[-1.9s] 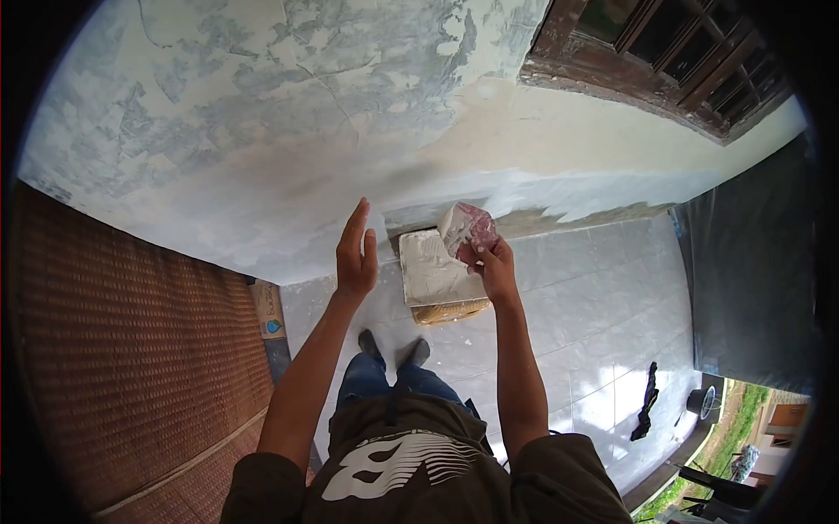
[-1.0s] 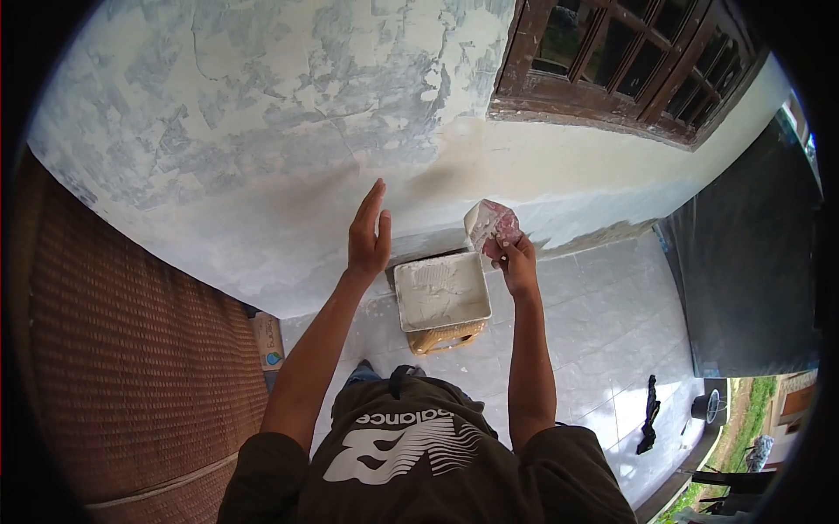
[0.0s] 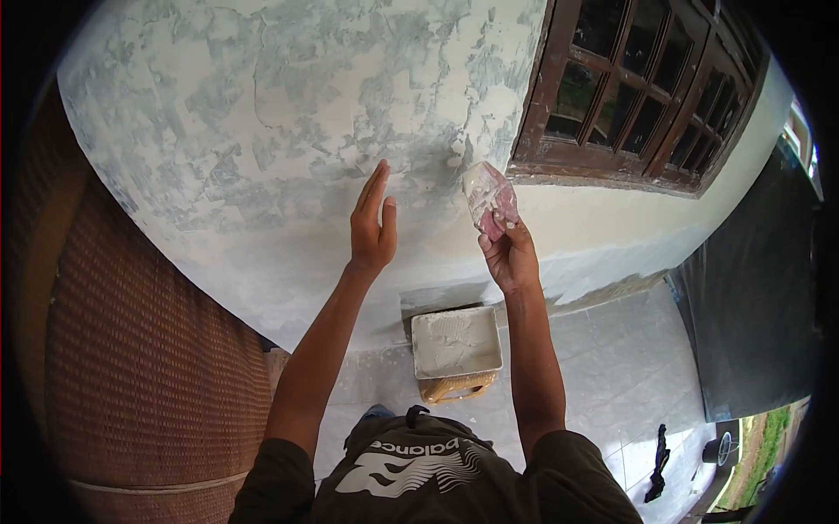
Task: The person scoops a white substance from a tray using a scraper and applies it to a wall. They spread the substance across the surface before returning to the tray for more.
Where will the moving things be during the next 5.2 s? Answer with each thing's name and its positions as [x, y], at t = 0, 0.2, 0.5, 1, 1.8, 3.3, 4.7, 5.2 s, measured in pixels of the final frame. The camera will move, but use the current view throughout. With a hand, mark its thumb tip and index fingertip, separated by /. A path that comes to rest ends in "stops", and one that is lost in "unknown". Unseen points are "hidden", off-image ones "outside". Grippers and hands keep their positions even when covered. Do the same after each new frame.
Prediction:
pink plastic scraper: [489, 196] [469, 145] [437, 65] outside outside outside outside outside
left hand: [388, 197]/[387, 165] [361, 152]/[360, 116] [336, 78]/[335, 38] outside outside unknown
right hand: [501, 217]/[496, 204] [478, 171]/[476, 156] [444, 86]/[439, 70] outside [399, 2]/outside outside outside outside

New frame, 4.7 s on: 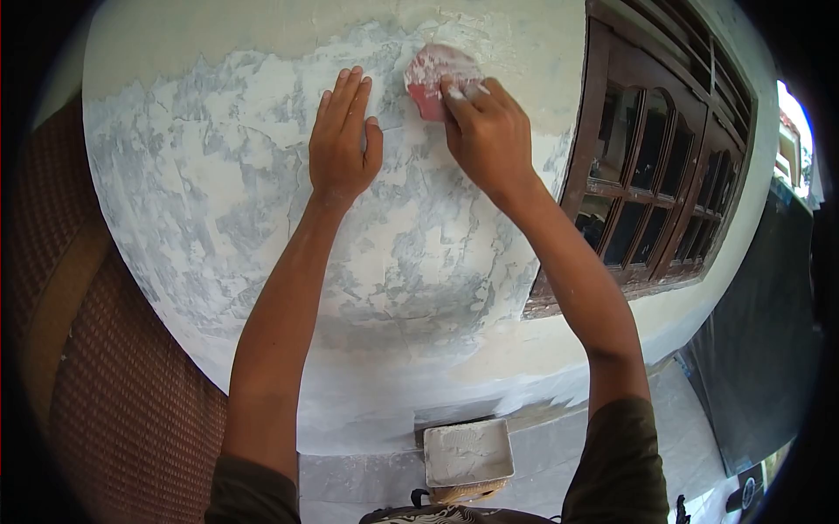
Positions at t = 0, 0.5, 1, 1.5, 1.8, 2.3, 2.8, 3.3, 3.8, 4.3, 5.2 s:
pink plastic scraper: [442, 79] [435, 93] [444, 109] [487, 28] [429, 49] [438, 60] [442, 95] [426, 146] [440, 109] [453, 73] [483, 57]
right hand: [454, 118]/[442, 91] [448, 131]/[438, 115] [459, 142]/[451, 116] [494, 65]/[489, 48] [446, 82]/[433, 64] [451, 96]/[441, 69] [452, 130]/[445, 106] [439, 184]/[427, 152] [438, 150]/[437, 139] [449, 111]/[449, 103] [491, 94]/[484, 80]

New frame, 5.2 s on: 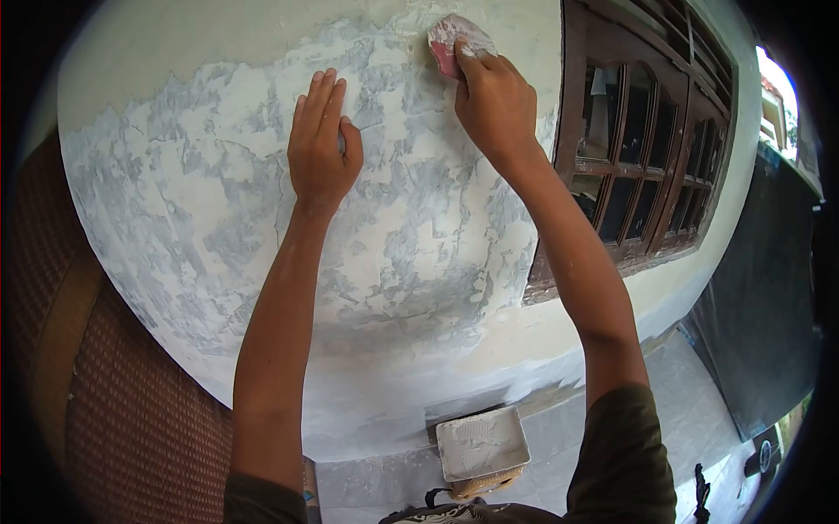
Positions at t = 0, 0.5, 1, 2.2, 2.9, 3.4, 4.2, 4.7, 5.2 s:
pink plastic scraper: [459, 45] [444, 35] [412, 118] [419, 50] [427, 46] [447, 35] [387, 122] [392, 126] [415, 115]
right hand: [470, 81]/[462, 67] [457, 68]/[441, 36] [433, 154]/[417, 133] [431, 91]/[420, 70] [440, 79]/[427, 61] [454, 68]/[444, 37] [409, 158]/[388, 127] [410, 162]/[395, 136] [427, 149]/[415, 124]

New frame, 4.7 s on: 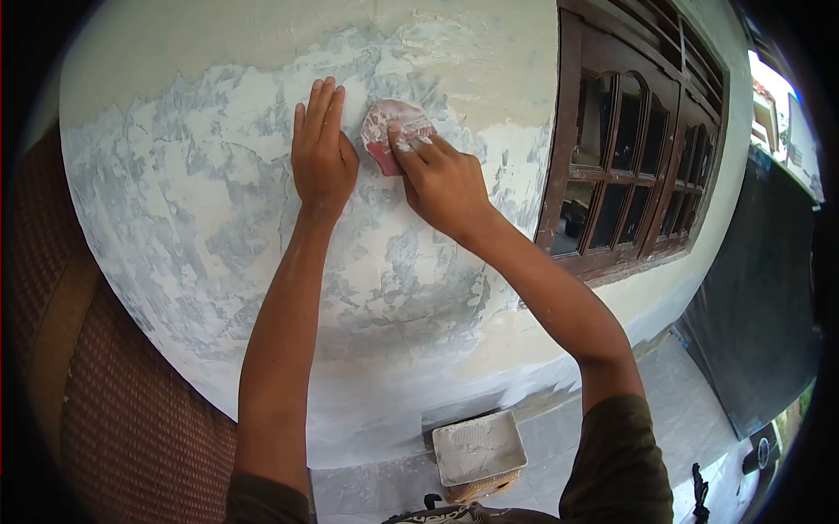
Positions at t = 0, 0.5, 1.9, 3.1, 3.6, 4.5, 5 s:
pink plastic scraper: [397, 134] [418, 123] [416, 38] [512, 407] [504, 449] [511, 471] [506, 465]
right hand: [414, 169]/[399, 143] [430, 156]/[419, 132] [427, 71]/[414, 43] [517, 413]/[511, 412] [509, 457]/[507, 456] [513, 475]/[510, 478] [512, 461]/[509, 461]

